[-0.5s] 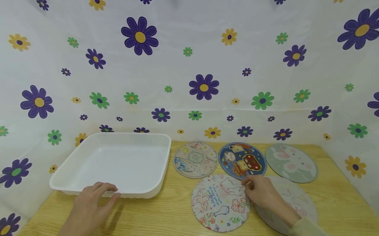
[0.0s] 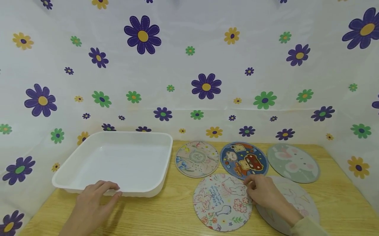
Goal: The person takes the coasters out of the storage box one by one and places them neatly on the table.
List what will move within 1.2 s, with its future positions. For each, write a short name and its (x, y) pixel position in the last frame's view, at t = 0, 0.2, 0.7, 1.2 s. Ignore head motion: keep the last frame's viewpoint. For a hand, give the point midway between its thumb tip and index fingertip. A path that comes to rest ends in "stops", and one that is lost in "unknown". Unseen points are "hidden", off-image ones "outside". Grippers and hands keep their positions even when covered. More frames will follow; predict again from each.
left hand: (120, 188) (120, 187) (120, 187) (117, 180)
right hand: (237, 183) (236, 182) (243, 183) (258, 181)

